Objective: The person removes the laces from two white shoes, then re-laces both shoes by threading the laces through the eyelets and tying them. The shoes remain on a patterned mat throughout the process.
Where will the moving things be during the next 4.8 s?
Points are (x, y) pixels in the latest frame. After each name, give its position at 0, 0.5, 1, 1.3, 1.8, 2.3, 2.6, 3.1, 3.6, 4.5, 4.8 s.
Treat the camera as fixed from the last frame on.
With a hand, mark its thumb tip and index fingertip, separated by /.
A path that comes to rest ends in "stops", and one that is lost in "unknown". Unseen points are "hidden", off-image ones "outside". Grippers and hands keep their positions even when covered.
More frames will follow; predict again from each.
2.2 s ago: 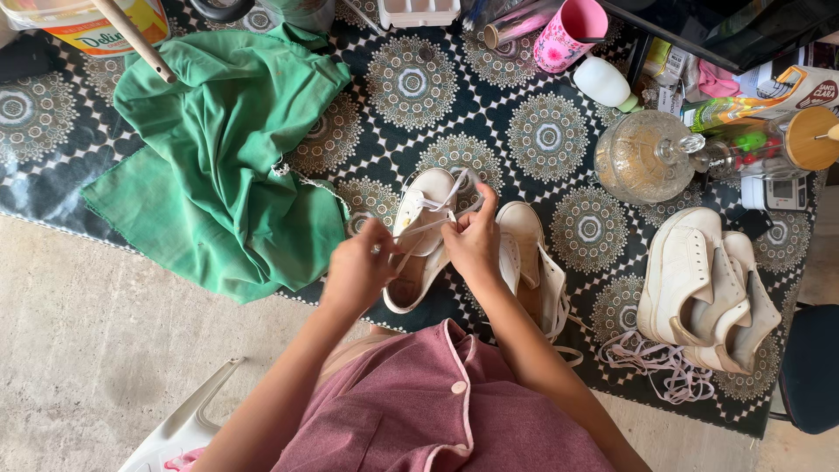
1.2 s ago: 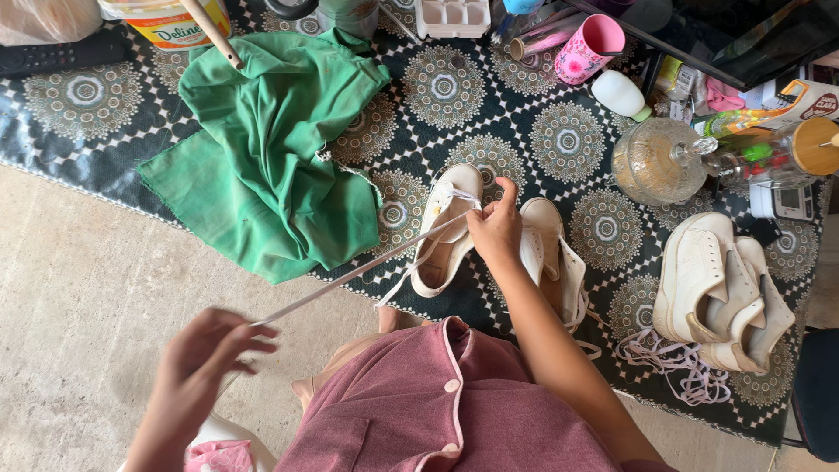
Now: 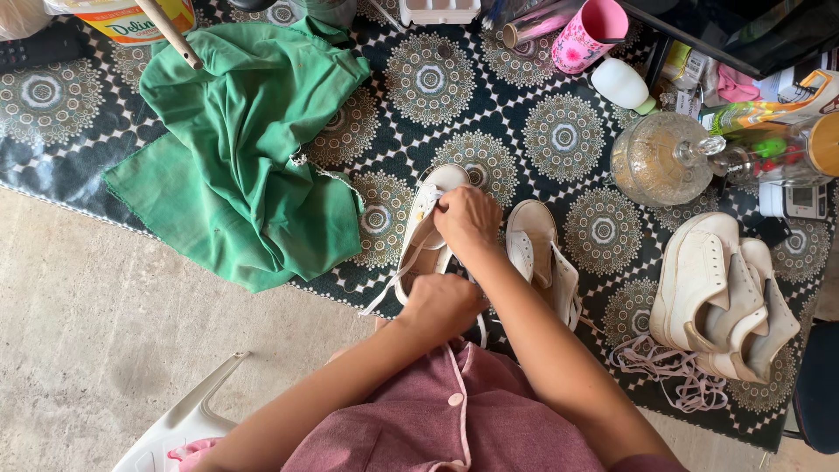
white shoelace: (429, 201) (462, 202) (501, 226) (475, 220) (450, 206) (475, 222) (530, 216) (451, 195) (452, 209) (510, 210) (527, 179)
left hand: (482, 304)/(462, 305) (475, 256)/(448, 266) (459, 232)/(453, 215) (446, 225)/(457, 215) (442, 226)/(451, 216) (441, 227)/(451, 218) (442, 227)/(452, 219) (440, 225)/(450, 216) (439, 228)/(449, 219) (427, 221)/(439, 208) (431, 220)/(444, 207)
right hand: (434, 207)/(442, 212) (509, 181)/(501, 171) (616, 281)/(610, 265) (671, 274)/(653, 276) (457, 215)/(463, 203) (540, 252)/(532, 269) (723, 248)/(705, 261) (542, 212)/(536, 202) (468, 228)/(476, 235) (628, 236)/(612, 244) (707, 173)/(705, 164)

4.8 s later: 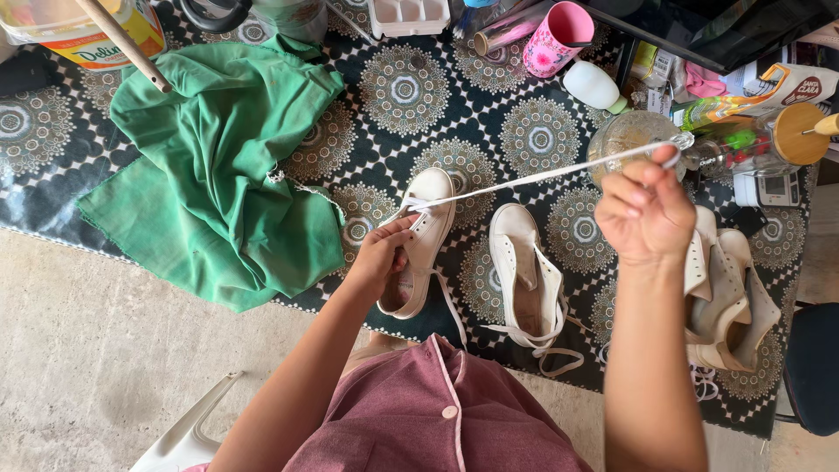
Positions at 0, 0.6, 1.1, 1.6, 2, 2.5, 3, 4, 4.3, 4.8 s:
white shoelace: (498, 187) (443, 213) (446, 215) (445, 216) (438, 226) (407, 253) (426, 231) (432, 220) stops
left hand: (408, 232)/(421, 218) (420, 235)/(433, 224) (427, 235)/(439, 223) (439, 241)/(436, 231) (393, 275)/(403, 258) (232, 366)/(237, 351) (336, 320)/(336, 316) (429, 249)/(425, 239) (436, 233)/(431, 236) (433, 238)/(422, 230)
right hand: (667, 174)/(664, 165) (440, 225)/(436, 220) (443, 233)/(444, 229) (437, 236)/(444, 228) (442, 239)/(464, 212) (443, 236)/(452, 213) (443, 212)/(447, 212) (444, 228)/(439, 230) (450, 220)/(444, 227) (436, 241)/(437, 229)

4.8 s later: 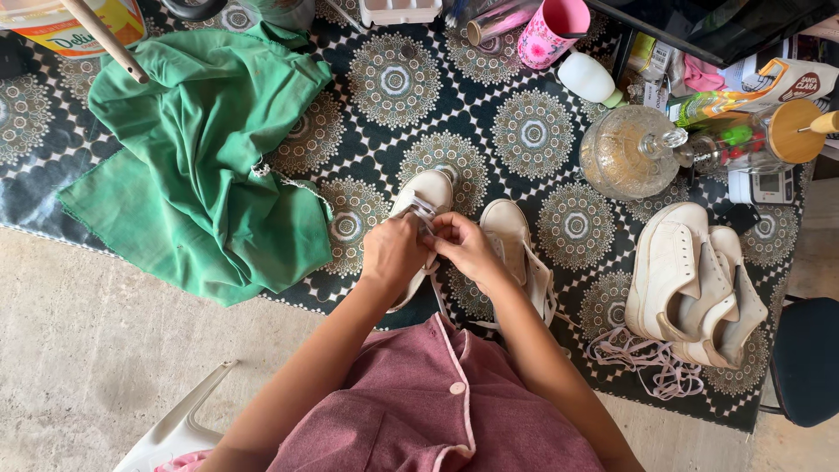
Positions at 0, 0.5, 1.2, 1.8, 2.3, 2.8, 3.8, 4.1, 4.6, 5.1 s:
white shoelace: (425, 216) (422, 223) (423, 253) (432, 251) (424, 276) (431, 260) (434, 223) (435, 220) stops
left hand: (423, 237)/(413, 229) (403, 239)/(395, 238) (394, 294)/(397, 283) (486, 325)/(497, 288) (428, 254)/(417, 250) (422, 253)/(418, 252) (401, 229)/(413, 190) (396, 234)/(407, 198) (403, 234)/(410, 207) (434, 240)/(434, 233)
right hand: (427, 240)/(428, 228) (431, 242)/(439, 223) (420, 293)/(429, 293) (468, 318)/(455, 318) (398, 365)/(397, 357) (452, 238)/(447, 232) (433, 228)/(447, 212) (443, 233)/(458, 216) (444, 235)/(455, 213) (446, 233)/(450, 211)

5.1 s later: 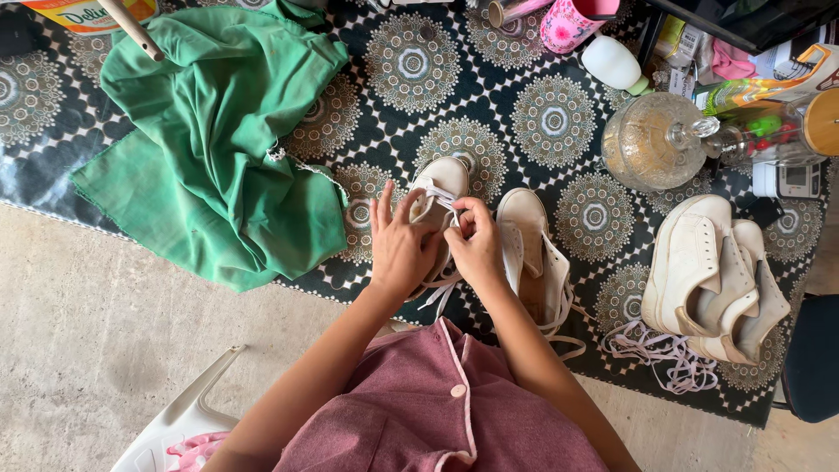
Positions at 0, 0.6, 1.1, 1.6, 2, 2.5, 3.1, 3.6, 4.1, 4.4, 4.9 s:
white sneaker: (431, 228) (427, 228) (423, 231) (421, 232) (417, 229) (415, 231) (415, 231) (420, 234) (418, 237) (411, 241) (413, 244)
white shoelace: (442, 210) (438, 243) (436, 235) (432, 235) (430, 233) (432, 269) (437, 212) (464, 196) (428, 213) (426, 225) (428, 234)
left hand: (438, 236)/(438, 228) (433, 210)/(431, 200) (430, 211)/(425, 206) (426, 213)/(421, 208) (414, 210)/(408, 206) (413, 214)/(409, 212) (400, 225)/(410, 203) (401, 230)/(405, 212) (399, 240)/(401, 233) (401, 241)/(402, 233) (409, 238)/(401, 225)
right hand: (451, 229)/(456, 206) (445, 216)/(446, 209) (449, 213)/(439, 208) (437, 200)/(436, 209) (432, 206)/(430, 197) (434, 200)/(431, 203) (458, 167)/(457, 171) (579, 19)/(583, 21) (418, 180)/(428, 174) (414, 203)/(410, 200) (413, 210)/(410, 210)

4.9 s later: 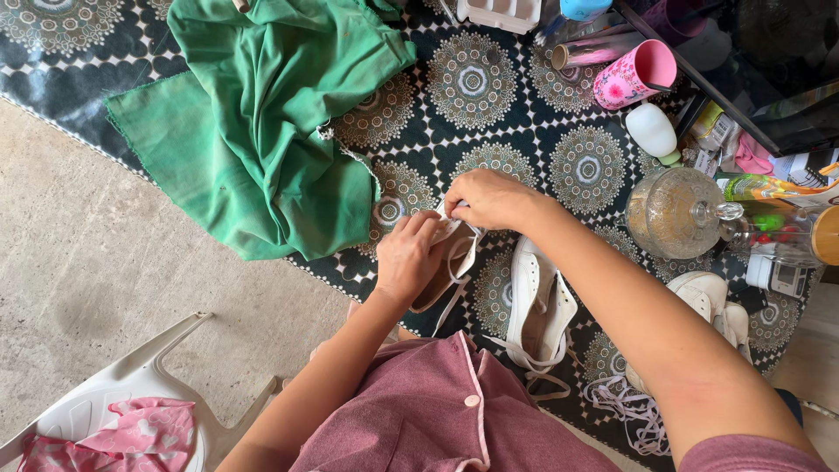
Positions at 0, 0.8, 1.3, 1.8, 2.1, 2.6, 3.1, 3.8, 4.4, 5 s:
white sneaker: (444, 246) (446, 247) (449, 246) (447, 236) (450, 234) (457, 235) (461, 234) (469, 235) (469, 233) (479, 228)
white shoelace: (461, 240) (456, 208) (464, 228) (473, 277) (482, 282) (475, 289) (463, 254) (481, 239) (461, 219) (476, 217)
left hand: (444, 240)/(441, 226) (435, 235)/(441, 214) (435, 227)/(442, 207) (424, 226)/(435, 197) (438, 222)/(443, 193) (450, 249)/(445, 228) (433, 283)/(450, 266) (450, 266)/(483, 253) (497, 304)/(512, 265) (472, 278)/(471, 270)
right hand: (455, 214)/(449, 213) (447, 224)/(453, 218) (436, 284)/(445, 295) (551, 465)/(564, 468) (526, 453)/(539, 446) (465, 417)/(475, 411) (458, 272)/(478, 264) (410, 258)/(401, 246) (419, 249)/(423, 244) (496, 257)/(495, 254)

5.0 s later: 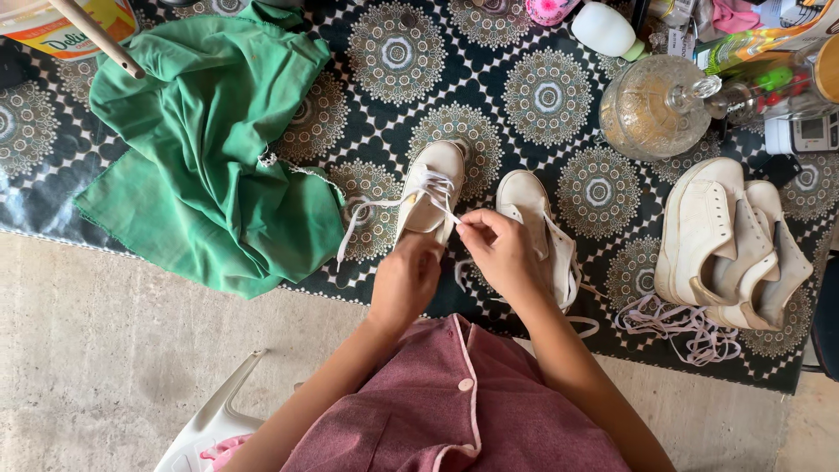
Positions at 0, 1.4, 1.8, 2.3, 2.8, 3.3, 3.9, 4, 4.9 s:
white sneaker: (429, 207) (426, 213) (425, 213) (425, 215) (425, 214) (425, 213) (426, 214) (423, 215) (417, 220)
white shoelace: (430, 195) (428, 193) (429, 193) (428, 192) (427, 191) (428, 190) (427, 191) (425, 192) (409, 237)
left hand: (440, 259)/(438, 251) (434, 214)/(432, 209) (436, 214)/(435, 210) (435, 214)/(435, 210) (435, 215)/(436, 210) (434, 211)/(434, 205) (424, 215)/(421, 213) (421, 218)/(417, 217) (304, 357)/(310, 351)
right hand: (462, 230)/(461, 226) (468, 203)/(479, 205) (470, 205)/(469, 196) (465, 200)/(468, 191) (460, 203)/(464, 196) (460, 205)/(463, 198) (435, 222)/(468, 190) (440, 222)/(468, 186) (440, 218)/(459, 183)

